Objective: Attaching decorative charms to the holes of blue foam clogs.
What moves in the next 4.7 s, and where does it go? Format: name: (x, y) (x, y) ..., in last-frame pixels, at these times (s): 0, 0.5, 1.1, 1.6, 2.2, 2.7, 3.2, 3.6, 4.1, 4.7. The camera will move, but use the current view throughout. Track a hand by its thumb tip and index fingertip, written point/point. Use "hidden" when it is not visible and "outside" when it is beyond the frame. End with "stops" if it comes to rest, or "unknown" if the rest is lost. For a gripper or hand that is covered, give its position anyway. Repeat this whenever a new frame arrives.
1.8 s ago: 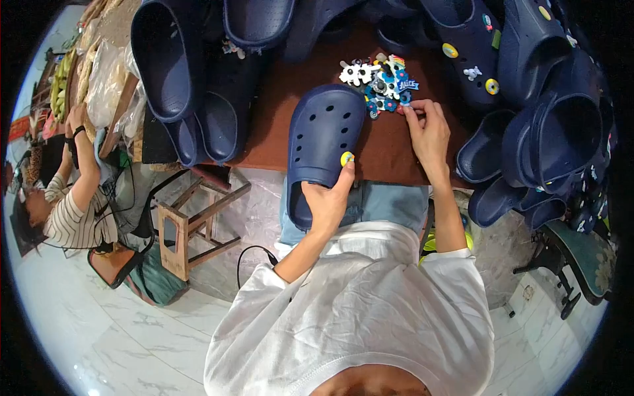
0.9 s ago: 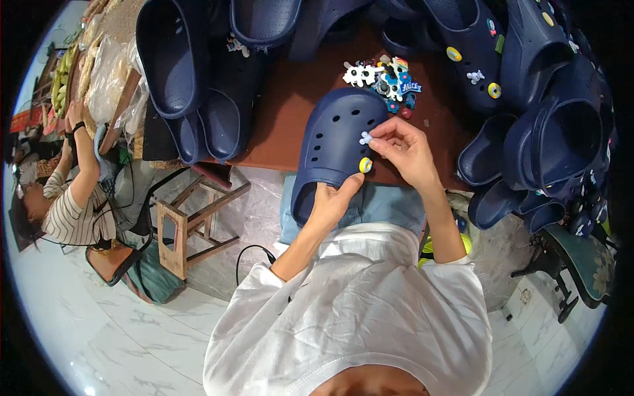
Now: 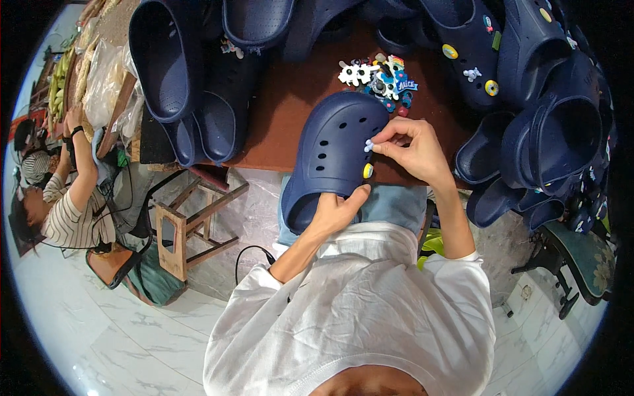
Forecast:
navy foam clog with yellow charm: (332, 158) (335, 159) (337, 161) (333, 161) (319, 163) (319, 162) (326, 165) (328, 171) (332, 177) (332, 180)
pale blue bear charm: (369, 146) (363, 147) (366, 150) (361, 146) (339, 146) (343, 145) (366, 153) (375, 160) (380, 167) (380, 172)
blue flower charm: hidden hidden hidden hidden (406, 102) (403, 103) (383, 131) (379, 137) (388, 147) (387, 151)
left hand: (365, 187)/(359, 166) (356, 182)/(351, 160) (362, 185)/(358, 165) (352, 179)/(350, 160) (325, 177)/(321, 156) (328, 176)/(325, 157) (352, 182)/(351, 166) (365, 194)/(361, 177) (371, 203)/(365, 188) (371, 208)/(365, 189)
right hand: (374, 146)/(375, 141) (365, 150)/(376, 127) (366, 151)/(381, 108) (367, 155)/(370, 140) (408, 125)/(410, 115) (392, 112)/(398, 106) (387, 135)/(391, 131) (382, 141)/(388, 133) (389, 150)/(386, 114) (386, 155)/(381, 118)

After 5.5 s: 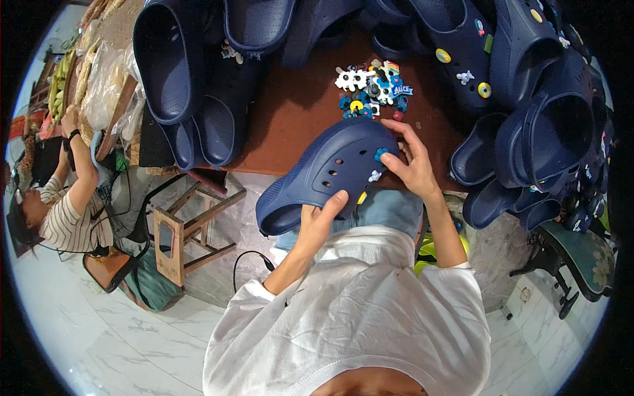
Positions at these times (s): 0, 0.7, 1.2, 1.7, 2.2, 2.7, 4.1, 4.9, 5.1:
navy foam clog with yellow charm: (330, 176) (329, 191) (328, 185) (322, 176) (322, 172) (320, 173) (330, 179) stops
blue flower charm: (381, 154) (385, 153) (383, 150) (370, 151) (375, 151) (370, 147) (388, 167) hidden hidden
pink and teal charm: hidden hidden hidden hidden hidden hidden (397, 114) (363, 172) (364, 175)
left hand: (346, 194)/(338, 171) (364, 208)/(361, 191) (359, 205)/(353, 186) (330, 191)/(323, 166) (332, 187)/(325, 162) (326, 181)/(324, 159) (341, 186)/(342, 166) (358, 182)/(357, 167) (360, 182)/(359, 169)
right hand: (380, 158)/(382, 125) (381, 160)/(388, 152) (378, 158)/(387, 153) (409, 117)/(412, 107) (401, 121)/(402, 116) (398, 126)/(396, 117) (404, 118)/(405, 114) (371, 173)/(378, 170) (374, 178)/(379, 174)

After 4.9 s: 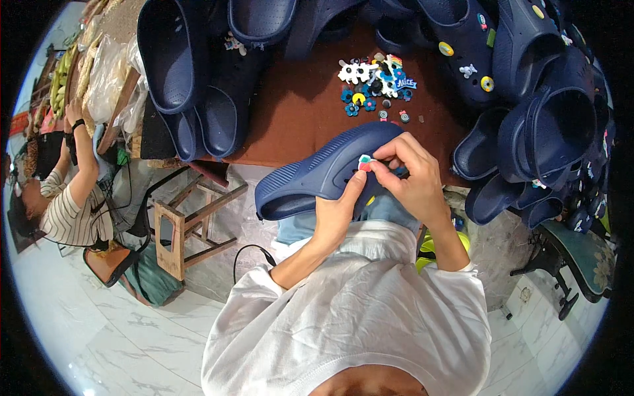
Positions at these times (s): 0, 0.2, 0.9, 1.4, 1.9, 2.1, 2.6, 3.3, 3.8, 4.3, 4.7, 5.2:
navy foam clog with yellow charm: (332, 172) (333, 173) (332, 170) (329, 167) (328, 165) (328, 166) (326, 175) (337, 165) (340, 163) (342, 164) (342, 165) (345, 170)
pale blue bear charm: hidden hidden hidden (387, 180) (380, 186) (378, 189) (371, 194) (380, 187) (382, 186) (391, 191) (391, 195) (392, 200)
blue flower charm: hidden hidden hidden hidden hidden hidden (386, 178) (396, 173) (399, 172) hidden hidden hidden
pink and teal charm: (366, 163) (367, 166) (370, 162) (367, 153) (366, 151) (362, 154) (348, 163) (362, 150) (366, 148) (382, 148) (383, 157) (384, 170)
small round pale blue charm: (386, 103) (386, 103) (386, 103) (386, 103) (386, 103) (386, 103) (386, 103) (386, 103) (385, 103) (369, 147) (360, 164) (367, 175)
left hand: (361, 173)/(360, 158) (362, 173)/(362, 160) (368, 185)/(365, 162) (361, 187)/(358, 155) (356, 186)/(354, 156) (350, 187)/(347, 159) (333, 188)/(334, 170) (340, 176)/(340, 163) (343, 173)/(346, 154) (355, 178)/(359, 159) (352, 164)/(353, 168) (366, 175)/(365, 177)
right hand: (374, 164)/(381, 161) (377, 169)/(382, 165) (379, 163)/(379, 156) (374, 162)/(367, 141) (370, 161)/(369, 142) (366, 166)/(365, 144) (409, 132)/(408, 121) (402, 131)/(405, 118) (391, 111)/(389, 100) (377, 154)/(378, 142) (368, 173)/(369, 161) (372, 182)/(370, 167)

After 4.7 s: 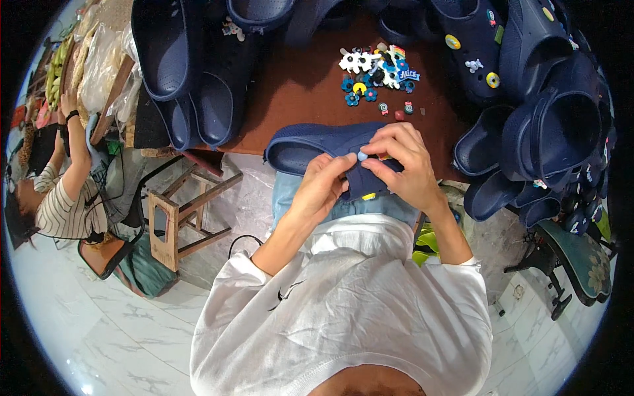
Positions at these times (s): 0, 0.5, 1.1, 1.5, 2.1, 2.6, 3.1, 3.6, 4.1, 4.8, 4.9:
navy foam clog with yellow charm: (341, 156) (346, 161) (353, 153) (350, 141) (311, 123) (274, 100) (272, 103) (272, 101) (279, 94) (286, 82) (282, 90)
pale blue bear charm: (391, 188) (392, 194) (394, 177) (377, 151) (330, 115) (293, 72) (295, 72) (297, 65) hidden hidden hidden
blue flower charm: hidden hidden (410, 163) (386, 128) (324, 91) (284, 57) (284, 56) (289, 51) hidden hidden hidden
pink and teal charm: (384, 150) (384, 162) (375, 140) (344, 119) (286, 111) (252, 83) (252, 82) (255, 76) (262, 58) stops
small round pale blue charm: (362, 156) (367, 167) (342, 147) (325, 135) (275, 135) (243, 101) (244, 102) (246, 94) hidden hidden hidden
left hand: (351, 156)/(353, 159) (366, 167)/(364, 170) (352, 147)/(357, 149) (310, 141)/(325, 131) (290, 148)/(294, 133) (260, 99)/(264, 92) (261, 103)/(261, 101) (263, 96)/(265, 90) (258, 72)/(257, 71) (247, 87)/(252, 78) (254, 101)/(245, 86)
right hand: (367, 165)/(369, 153) (371, 174)/(370, 159) (416, 148)/(422, 132) (411, 150)/(417, 127) (369, 156)/(377, 127) (365, 168)/(365, 146) (338, 78)/(348, 56) (305, 20)/(309, 21) (309, 60)/(315, 46) (479, 197)/(498, 193) (497, 177)/(534, 177)

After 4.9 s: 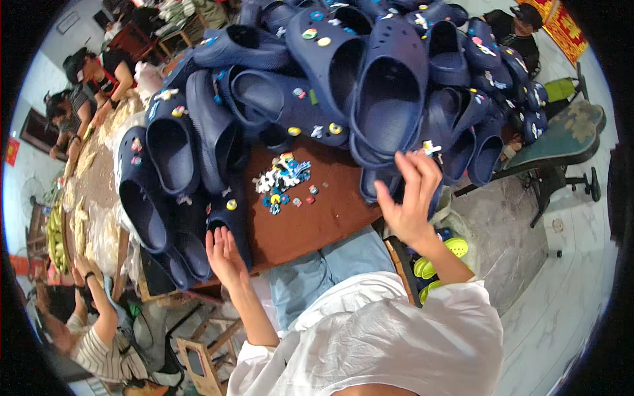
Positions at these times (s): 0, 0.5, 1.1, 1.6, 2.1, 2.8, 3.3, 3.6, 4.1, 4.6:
navy foam clog with heel strap: (389, 87) (392, 93) (276, 213) (267, 239) (262, 237) (277, 234) (323, 236) (313, 234) (312, 205) (307, 198)
pile of colorful charms: (282, 179) (282, 179) (282, 179) (282, 179) (273, 172) (275, 167) (265, 186) stops
left hand: (217, 237)/(210, 229) (266, 235)/(255, 222) (295, 264)/(272, 232) (278, 287)/(269, 258) (275, 289)/(266, 262) (282, 287)/(273, 257) (311, 285)/(307, 249) (311, 274)/(310, 246) (315, 228)/(304, 215) (295, 188)/(289, 177)
right hand: (381, 184)/(398, 156) (374, 167)/(381, 142) (325, 288)/(311, 284) (318, 199)/(318, 175) (284, 191)/(287, 161) (296, 170)/(292, 151) (343, 183)/(335, 173) (354, 173)/(343, 170) (327, 196)/(326, 172) (342, 205)/(339, 184)

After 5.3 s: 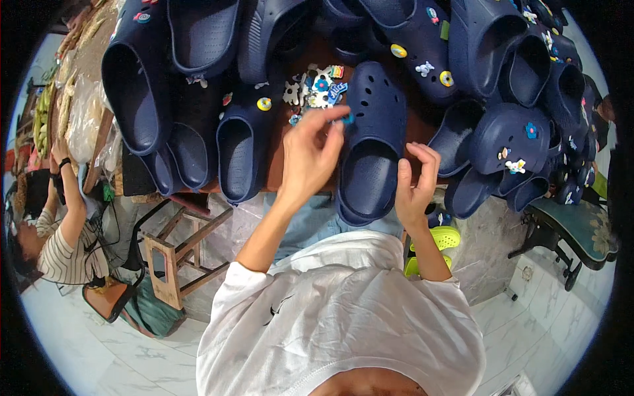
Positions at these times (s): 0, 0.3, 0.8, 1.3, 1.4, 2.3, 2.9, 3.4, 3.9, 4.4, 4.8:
small blue and pink charm: (348, 119) (389, 166) (416, 137) (402, 135) (403, 135) (397, 138) (398, 143) (399, 146) (389, 148) (389, 148) hidden
blue flower charm: (310, 131) (310, 131) (310, 131) (310, 131) (310, 131) (310, 131) (310, 131) (310, 131) (310, 131) (303, 132) (380, 156)
left hand: (340, 126)/(344, 113) (380, 173)/(381, 159) (385, 174)/(382, 156) (392, 167)/(392, 144) (392, 168)/(393, 145) (390, 180)/(385, 145) (388, 172)/(391, 145) (359, 189)/(365, 167) (309, 142)/(303, 125) (296, 134)/(296, 129) (366, 158)/(368, 149)
right hand: (399, 161)/(408, 145) (389, 170)/(396, 156) (413, 144)/(416, 133) (408, 145)/(407, 134) (408, 146)/(406, 135) (399, 141)/(398, 136) (392, 161)/(398, 140) (386, 168)/(399, 143) (378, 184)/(392, 160) (387, 175)/(397, 157) (374, 162)/(377, 145)

